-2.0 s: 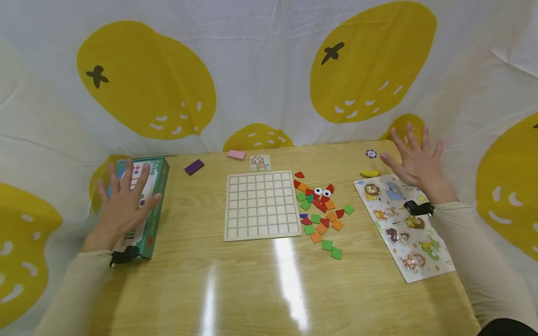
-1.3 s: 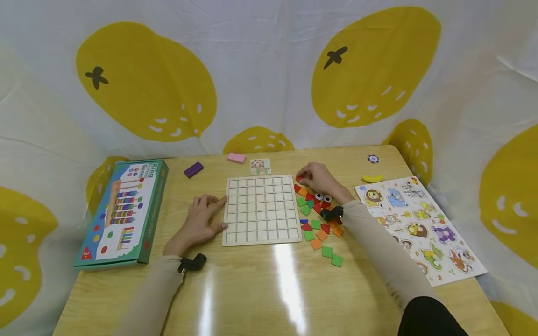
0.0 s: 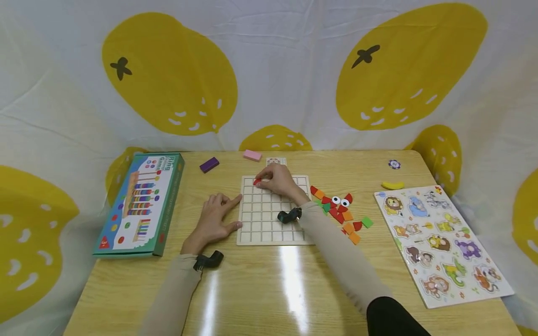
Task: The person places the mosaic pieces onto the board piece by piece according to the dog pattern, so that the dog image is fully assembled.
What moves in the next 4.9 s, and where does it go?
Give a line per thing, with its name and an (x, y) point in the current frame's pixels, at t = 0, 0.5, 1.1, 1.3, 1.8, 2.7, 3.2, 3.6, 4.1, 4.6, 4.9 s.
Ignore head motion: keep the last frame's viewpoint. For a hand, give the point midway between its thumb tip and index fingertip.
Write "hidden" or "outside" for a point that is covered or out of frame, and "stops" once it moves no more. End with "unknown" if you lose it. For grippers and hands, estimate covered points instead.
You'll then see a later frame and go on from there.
orange square tile: (319, 194) (319, 194) (305, 173) (280, 174) (265, 181) stops
red quarter-circle tile: (314, 189) (314, 189) (314, 189) (314, 189) (314, 189) (313, 188) (311, 175) (285, 174) (274, 179) stops
right hand: (254, 182) (320, 188) (304, 175) (280, 176) (266, 182) (312, 188) (311, 178) (283, 176) (274, 181) (276, 180) (314, 185)

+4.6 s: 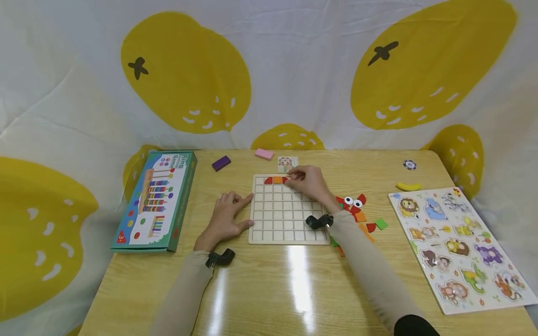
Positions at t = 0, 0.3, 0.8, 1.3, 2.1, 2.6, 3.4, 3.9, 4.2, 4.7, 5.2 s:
red quarter-circle tile: (340, 200) (340, 200) (339, 200) (322, 179) (259, 188) stops
green square tile: (330, 205) (330, 205) (330, 205) (330, 205) (330, 205) (330, 205) (329, 205) (275, 185) (260, 196) stops
right hand: (288, 179) (327, 185) (337, 199) (319, 177) (257, 188) (258, 187) (331, 204) (275, 187) (259, 197) (258, 198) (338, 195)

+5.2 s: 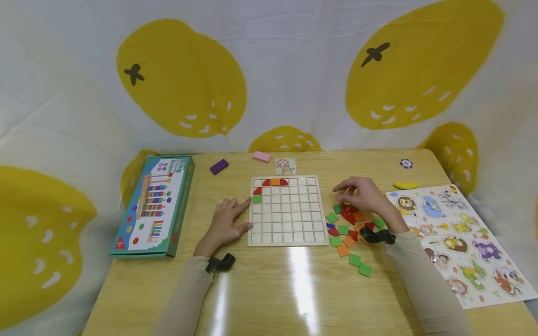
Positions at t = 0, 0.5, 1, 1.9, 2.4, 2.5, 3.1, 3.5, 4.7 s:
red quarter-circle tile: (359, 198) (360, 198) (361, 197) (339, 179) (263, 201) (259, 204) (256, 207) stops
right hand: (335, 196) (346, 205) (364, 196) (341, 181) (264, 202) (259, 205) (254, 208) (267, 201) (346, 195)

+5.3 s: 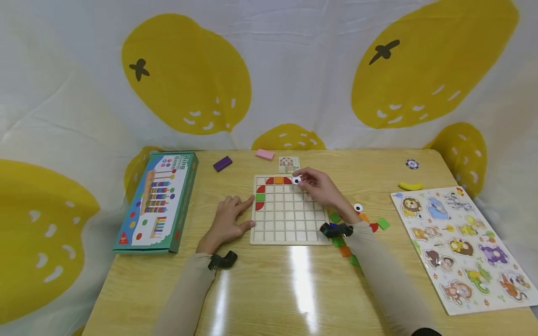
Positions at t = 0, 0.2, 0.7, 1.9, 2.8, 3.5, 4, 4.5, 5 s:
white eye tile: (296, 180) (274, 184) (269, 188) stops
white eye tile: (358, 207) (358, 207) (358, 207) hidden (331, 180) (287, 187) stops
right hand: (297, 180) (274, 183) (269, 187) (337, 193) (330, 180) (287, 186) (288, 189) (327, 189) (350, 209)

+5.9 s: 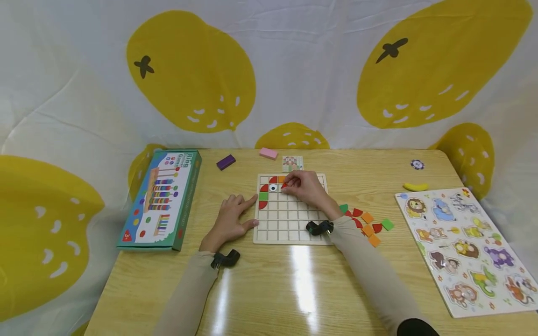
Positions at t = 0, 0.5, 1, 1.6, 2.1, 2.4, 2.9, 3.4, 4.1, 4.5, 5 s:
red quarter-circle tile: hidden hidden hidden (352, 214) (354, 210) (345, 190) (297, 190) (291, 195) stops
red quarter-circle tile: (357, 213) (357, 213) (357, 213) (357, 213) (357, 213) (357, 213) (357, 213) (357, 213) (364, 214) (359, 213) (322, 195)
right hand: (283, 188) (281, 189) (283, 188) (349, 213) (357, 208) (347, 191) (296, 192) (291, 195) (361, 209) (364, 214) (324, 194)

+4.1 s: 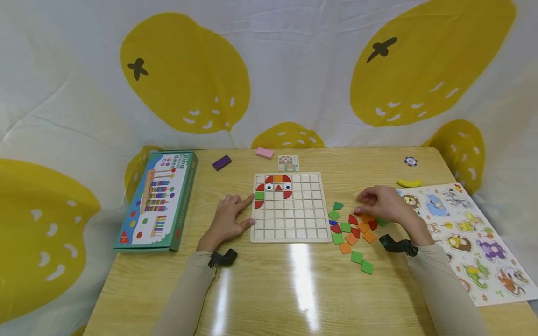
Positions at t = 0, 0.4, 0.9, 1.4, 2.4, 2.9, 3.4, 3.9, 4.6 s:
red quarter-circle tile: (357, 211) (353, 210) (316, 193) (288, 202) stops
right hand: (355, 206) (358, 211) (319, 193) (288, 202) (286, 195) (289, 191) (286, 190) (285, 194) (301, 188)

